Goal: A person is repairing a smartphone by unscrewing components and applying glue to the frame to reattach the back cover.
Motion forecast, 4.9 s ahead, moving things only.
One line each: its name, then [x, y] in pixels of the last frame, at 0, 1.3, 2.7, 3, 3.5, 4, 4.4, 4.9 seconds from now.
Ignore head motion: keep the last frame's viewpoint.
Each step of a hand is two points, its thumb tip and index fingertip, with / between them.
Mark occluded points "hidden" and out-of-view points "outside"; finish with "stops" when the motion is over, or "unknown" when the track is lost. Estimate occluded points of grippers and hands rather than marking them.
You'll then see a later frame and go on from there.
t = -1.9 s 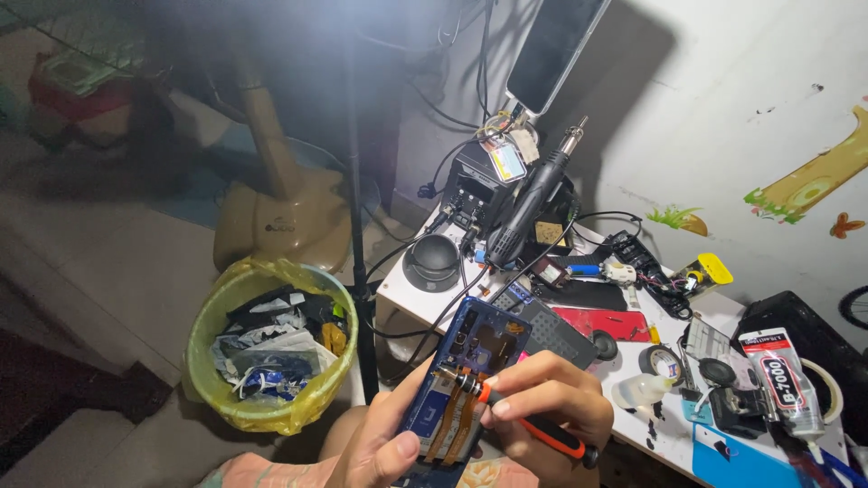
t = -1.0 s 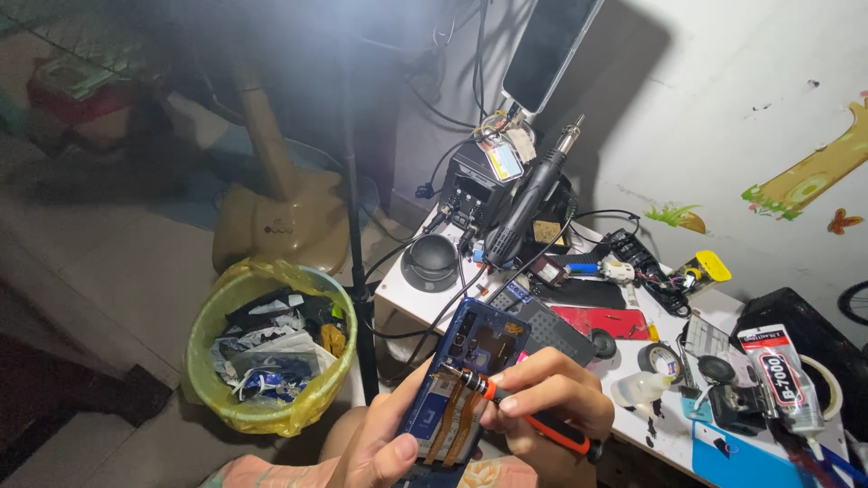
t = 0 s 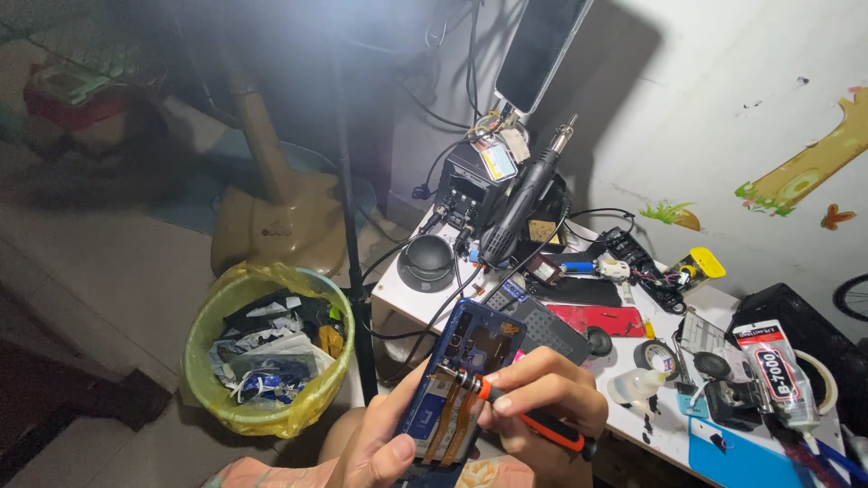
opened blue smartphone: [452, 390] [458, 393] outside outside outside stops
orange and black screwdriver: [523, 416] [529, 419] outside outside outside outside outside [608, 405]
black phone back cover: [545, 325] [545, 325] [545, 325] [545, 325] [545, 325] [545, 325] [545, 325] [539, 347]
left hand: [406, 442]/[459, 356] [411, 441]/[462, 360] outside outside outside [684, 485]/outside [545, 387]/[564, 401] [540, 393]/[550, 411]
right hand: [494, 420]/[504, 409] [505, 420]/[517, 414] outside outside outside outside outside [585, 384]/[593, 347]

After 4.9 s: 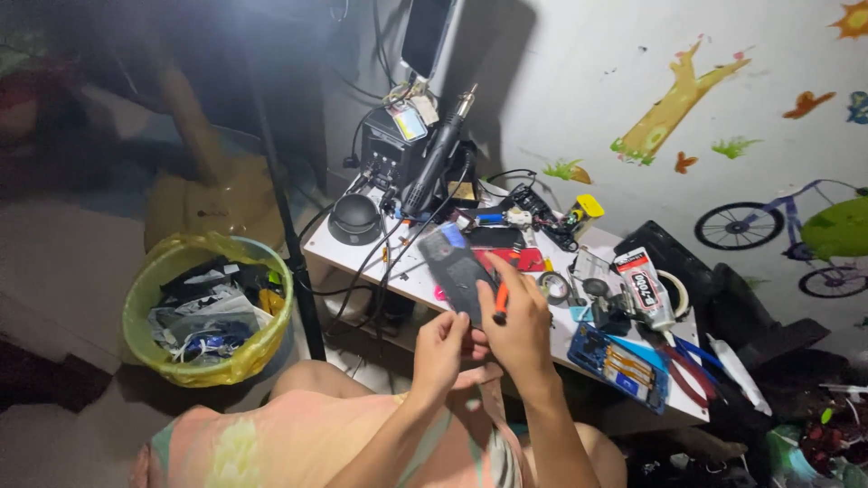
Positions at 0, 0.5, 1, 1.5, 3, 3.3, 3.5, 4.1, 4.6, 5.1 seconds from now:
orange and black screwdriver: [500, 298] [557, 343] [560, 401] [561, 424] [546, 422] [548, 418] [553, 410] [380, 298] [303, 277] [290, 267]
black phone back cover: [458, 274] [519, 292] [539, 324] [542, 338] [501, 355] [505, 351] [509, 350] [335, 276] [269, 272] [263, 265]
left hand: [464, 314]/[473, 328] [480, 342]/[488, 326] [477, 357]/[477, 357] [478, 367]/[472, 363] [466, 345]/[448, 381] [449, 342]/[468, 366] [467, 362]/[470, 366] [297, 275]/[303, 294] [211, 272]/[228, 285] [233, 279]/[235, 274]
right hand: [483, 284]/[487, 254] [521, 324]/[547, 294] [525, 369]/[561, 356] [527, 387]/[566, 376] [507, 403]/[534, 377] [507, 399]/[534, 373] [511, 398]/[537, 370] [351, 308]/[358, 274] [274, 286]/[282, 259] [266, 277]/[275, 251]

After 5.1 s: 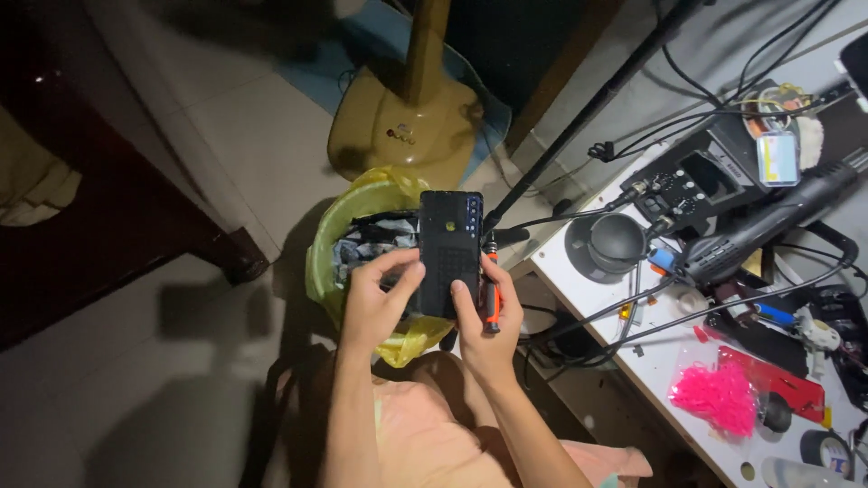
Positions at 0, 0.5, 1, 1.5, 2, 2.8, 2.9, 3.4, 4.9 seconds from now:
orange and black screwdriver: [491, 287] [504, 305] [512, 316] [523, 325] [527, 323] [531, 336] [532, 338] [632, 341] [538, 430]
black phone back cover: [449, 253] [463, 262] [470, 275] [482, 277] [484, 279] [487, 286] [488, 287] [515, 349] [463, 412]
left hand: [422, 268]/[422, 257] [432, 266]/[435, 273] [439, 268]/[442, 283] [452, 271]/[443, 300] [456, 268]/[453, 291] [458, 285]/[460, 300] [459, 285]/[461, 302] [447, 390]/[475, 361] [498, 466]/[498, 351]
right hand: [460, 285]/[481, 257] [467, 296]/[486, 278] [477, 315]/[497, 285] [489, 319]/[510, 285] [492, 321]/[513, 288] [498, 327]/[518, 294] [500, 328]/[521, 294] [564, 351]/[600, 329] [563, 481]/[560, 439]

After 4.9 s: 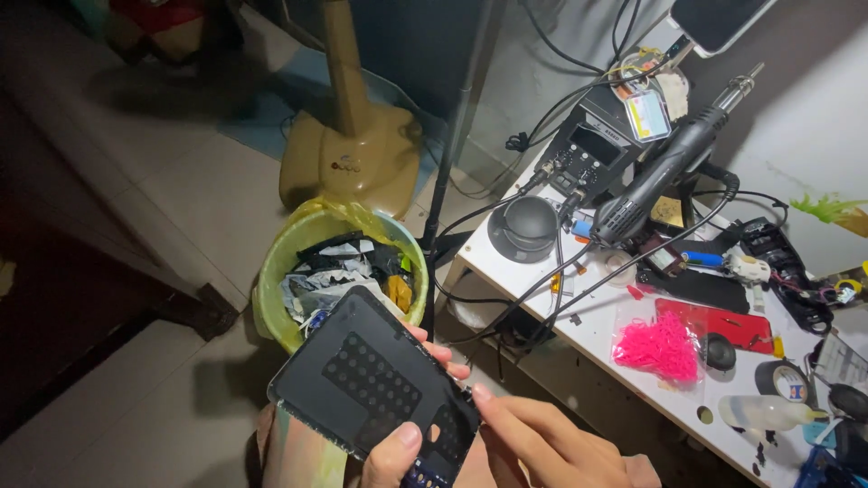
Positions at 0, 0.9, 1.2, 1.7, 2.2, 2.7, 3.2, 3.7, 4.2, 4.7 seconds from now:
orange and black screwdriver: [468, 396] [466, 388] [465, 388] [463, 385] [515, 350] [482, 306] [472, 308] [419, 289] [418, 285] [416, 282]
black phone back cover: [376, 390] [377, 388] [379, 387] [385, 388] [426, 365] [434, 361] [427, 357] [383, 339] stops
left hand: [406, 429]/[410, 330] [403, 434]/[418, 343] [408, 433]/[420, 343] [409, 435]/[422, 347] [438, 400]/[433, 373] [446, 400]/[445, 368] [437, 389]/[434, 361] [397, 373]/[368, 335] [392, 377]/[361, 334] [391, 378]/[357, 338]
right hand: [503, 440]/[482, 398] [488, 435]/[476, 399] [488, 429]/[475, 397] [491, 431]/[476, 391] [479, 372]/[477, 368] [479, 353]/[478, 364] [470, 359]/[471, 358] [420, 338]/[420, 335] [415, 334]/[416, 339] [412, 340]/[414, 340]

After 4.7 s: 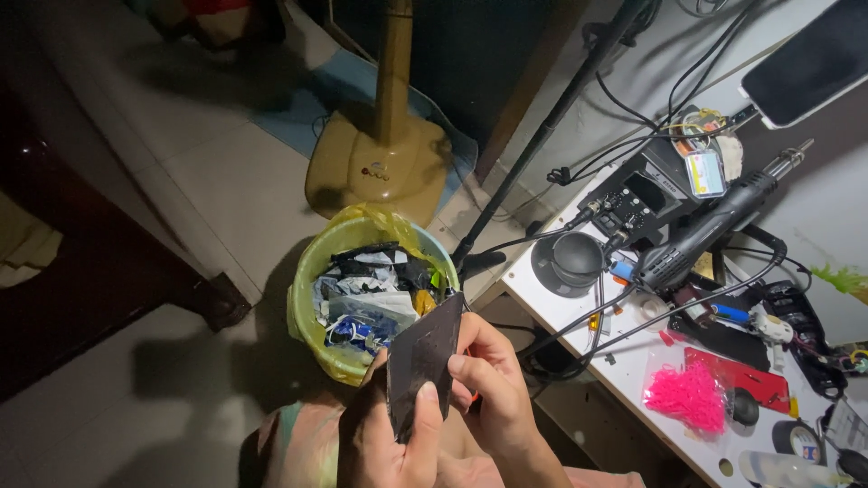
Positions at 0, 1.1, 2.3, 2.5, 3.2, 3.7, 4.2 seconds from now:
orange and black screwdriver: [465, 308] [457, 312] [442, 305] [435, 306] [422, 289] [422, 267] [459, 286]
black phone back cover: [423, 366] [413, 355] [400, 347] [390, 340] [360, 299] [356, 306] [383, 333]
left hand: [427, 401]/[397, 357] [424, 388]/[395, 345] [411, 377]/[391, 342] [401, 373]/[383, 339] [376, 329]/[360, 305] [371, 332]/[357, 319] [399, 363]/[387, 339]
right hand: [456, 365]/[458, 366] [453, 357]/[449, 356] [437, 355]/[436, 346] [429, 358]/[427, 340] [400, 315]/[396, 308] [400, 292]/[399, 281] [433, 326]/[423, 303]

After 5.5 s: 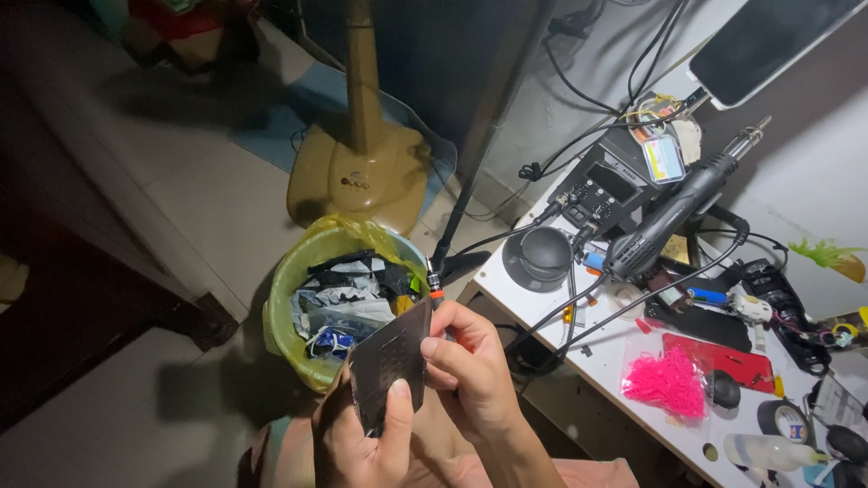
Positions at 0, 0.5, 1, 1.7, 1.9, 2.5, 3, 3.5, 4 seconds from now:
orange and black screwdriver: [438, 297] [437, 296] [436, 295] [433, 297] [433, 298] [433, 300] [432, 302] [477, 307] [464, 298]
left hand: [399, 394]/[391, 356] [399, 397]/[381, 364] [397, 394]/[384, 365] [397, 399]/[382, 364] [397, 399]/[382, 364] [395, 398]/[382, 367] [394, 400]/[379, 367] [404, 406]/[391, 375] [399, 389]/[388, 358]
right hand: [429, 347]/[432, 343] [426, 349]/[431, 342] [425, 352]/[433, 342] [425, 357]/[433, 344] [425, 355]/[433, 346] [426, 355]/[432, 344] [424, 361]/[431, 347] [430, 337]/[434, 350] [422, 327]/[426, 339]

